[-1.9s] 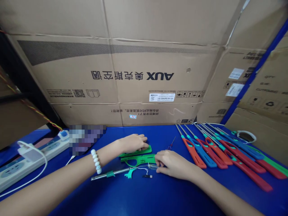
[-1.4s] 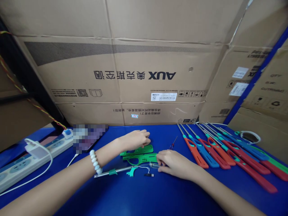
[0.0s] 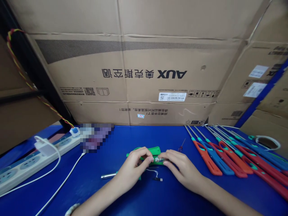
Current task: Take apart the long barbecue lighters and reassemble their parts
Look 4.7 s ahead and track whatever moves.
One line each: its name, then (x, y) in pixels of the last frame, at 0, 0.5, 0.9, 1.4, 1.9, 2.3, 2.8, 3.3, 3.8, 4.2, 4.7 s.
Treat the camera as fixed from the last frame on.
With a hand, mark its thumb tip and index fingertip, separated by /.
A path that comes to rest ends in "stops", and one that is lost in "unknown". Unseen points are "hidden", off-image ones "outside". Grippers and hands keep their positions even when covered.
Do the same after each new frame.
clear lighter fuel tank: (161, 160) (161, 160) (161, 161) (162, 162) (163, 164) (163, 164) (162, 163) (164, 156) (164, 155) (165, 153) (163, 159)
left hand: (154, 156)/(151, 165) (155, 157)/(152, 167) (155, 157)/(152, 168) (155, 158)/(152, 170) (153, 161)/(152, 173) (153, 163)/(153, 173) (155, 162)/(153, 173) (152, 165)/(151, 169) (152, 163)/(152, 170) (150, 158)/(151, 164) (154, 158)/(153, 165)
right hand: (165, 162)/(158, 160) (165, 162)/(157, 161) (165, 163)/(155, 160) (165, 165)/(155, 162) (163, 164)/(161, 168) (163, 165)/(161, 168) (163, 163)/(160, 166) (165, 157)/(162, 159) (166, 157)/(163, 159) (166, 154)/(164, 157) (163, 160)/(165, 165)

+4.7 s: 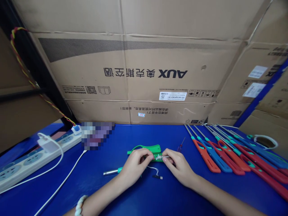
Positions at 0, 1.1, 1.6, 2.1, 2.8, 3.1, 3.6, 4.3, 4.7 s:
clear lighter fuel tank: (164, 157) (164, 160) (163, 160) (163, 162) (162, 163) stops
metal nozzle tube with teal collar: (118, 170) (119, 171) (119, 171) (119, 171) (120, 170) (120, 170) (120, 170) (120, 170) (126, 169)
left hand: (154, 156)/(154, 163) (152, 160)/(153, 167) (152, 161)/(152, 167) (152, 161)/(153, 168) (154, 161)/(153, 169) (153, 162)/(153, 170) (153, 160)/(153, 168) (151, 161)/(152, 168) (134, 158)/(137, 160)
right hand: (163, 157)/(165, 163) (162, 160)/(163, 165) (162, 160)/(164, 166) (161, 161)/(164, 167) (161, 161)/(164, 169) (161, 162)/(164, 170) (160, 162)/(162, 169) (160, 162)/(163, 170) (161, 161)/(160, 165)

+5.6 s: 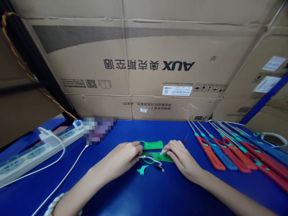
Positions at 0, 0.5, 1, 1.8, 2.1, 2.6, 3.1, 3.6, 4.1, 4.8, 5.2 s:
clear lighter fuel tank: (166, 151) (167, 151) (164, 155) (163, 155) (163, 156) (162, 156) (162, 156) stops
metal nozzle tube with teal collar: (140, 157) (139, 152) (137, 155) (137, 155) (138, 156) (112, 158) (122, 158) (123, 155) stops
small black wired igniter: (160, 169) (158, 161) (156, 167) (156, 170) stops
left hand: (135, 157)/(138, 160) (136, 153)/(137, 155) (132, 154)/(134, 156) (131, 152)/(135, 155) (132, 154)/(135, 158) (138, 155)/(137, 159) (147, 160)/(144, 161) (138, 157)/(139, 158) (146, 163)/(151, 157) (148, 164)/(152, 157) (147, 161)/(151, 158)
right hand: (169, 151)/(165, 155) (165, 152)/(165, 151) (164, 156)/(162, 156) (165, 155)/(160, 157) (165, 155)/(160, 158) (165, 155)/(157, 155) (164, 157)/(156, 155) stops

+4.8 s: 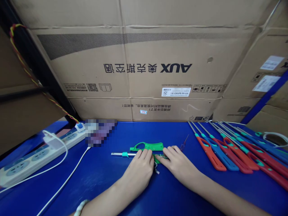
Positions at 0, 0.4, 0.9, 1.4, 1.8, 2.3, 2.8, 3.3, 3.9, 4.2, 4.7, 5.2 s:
metal nozzle tube with teal collar: (125, 154) (125, 154) (125, 154) (125, 153) (125, 153) (125, 153) (122, 157) (112, 157) (115, 158) (116, 158) (113, 158) (124, 157)
small black wired igniter: (157, 171) (157, 171) (157, 171) (157, 171) (157, 171) (157, 171) (157, 171) (157, 171) (158, 162) stops
left hand: (148, 165)/(152, 158) (147, 162)/(151, 159) (148, 160)/(149, 162) (146, 160)/(150, 160) (146, 159)/(151, 160) (150, 161)/(152, 158) (148, 158)/(150, 159) (142, 152)/(143, 157) (139, 180)/(141, 172) (139, 180)/(142, 174) (142, 159)/(150, 158) (144, 161)/(154, 161)
right hand: (163, 158)/(157, 156) (162, 158)/(157, 156) (163, 159)/(156, 156) (163, 159)/(157, 156) (163, 159)/(157, 156) (163, 159)/(157, 156) (165, 156)/(166, 163) (162, 165)/(163, 168) (162, 160)/(161, 165) stops

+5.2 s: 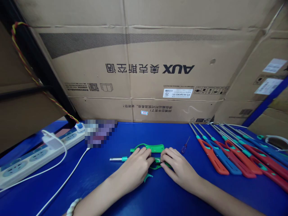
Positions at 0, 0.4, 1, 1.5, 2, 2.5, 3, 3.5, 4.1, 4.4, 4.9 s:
metal nozzle tube with teal collar: (124, 159) (122, 164) hidden hidden (110, 167) (112, 166) (113, 166) (121, 164) (123, 164) stops
teal plastic trigger: (148, 177) (148, 177) (148, 177) (147, 177) (149, 181) (153, 173) (151, 166) (155, 167) (158, 166) stops
left hand: (145, 163)/(155, 163) (146, 166)/(155, 166) (142, 168)/(158, 168) (142, 175)/(154, 174) (143, 180)/(148, 183) (152, 178)/(150, 176) (150, 165)/(153, 169) (150, 164)/(154, 167) (154, 163)/(159, 166) stops

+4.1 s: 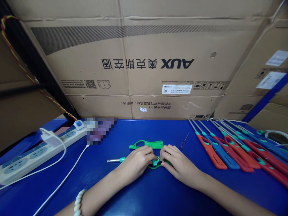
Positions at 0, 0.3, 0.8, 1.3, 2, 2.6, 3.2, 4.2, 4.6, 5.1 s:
green lighter casing half: (155, 164) (156, 164) (156, 164) (156, 164) (156, 164) (156, 164) (156, 164) (159, 162) (159, 162) (159, 158)
metal nozzle tube with teal collar: (122, 160) (122, 160) (122, 160) (122, 160) (122, 160) (122, 159) (122, 160) (123, 160) (122, 160) (123, 153)
left hand: (153, 159)/(157, 162) (153, 158)/(157, 161) (153, 159)/(157, 161) (151, 160)/(158, 161) (153, 157)/(159, 160) (152, 156)/(157, 160) (150, 161)/(155, 163) (154, 164)/(152, 168) (154, 163)/(154, 166) (151, 160)/(154, 160)
right hand: (163, 161)/(162, 164) (163, 161)/(163, 164) (163, 160)/(163, 164) (163, 160)/(163, 164) (163, 161)/(163, 164) (162, 161)/(162, 164) (162, 161)/(163, 164) (165, 165)/(161, 167) (165, 164)/(161, 167) (164, 161)/(157, 160)

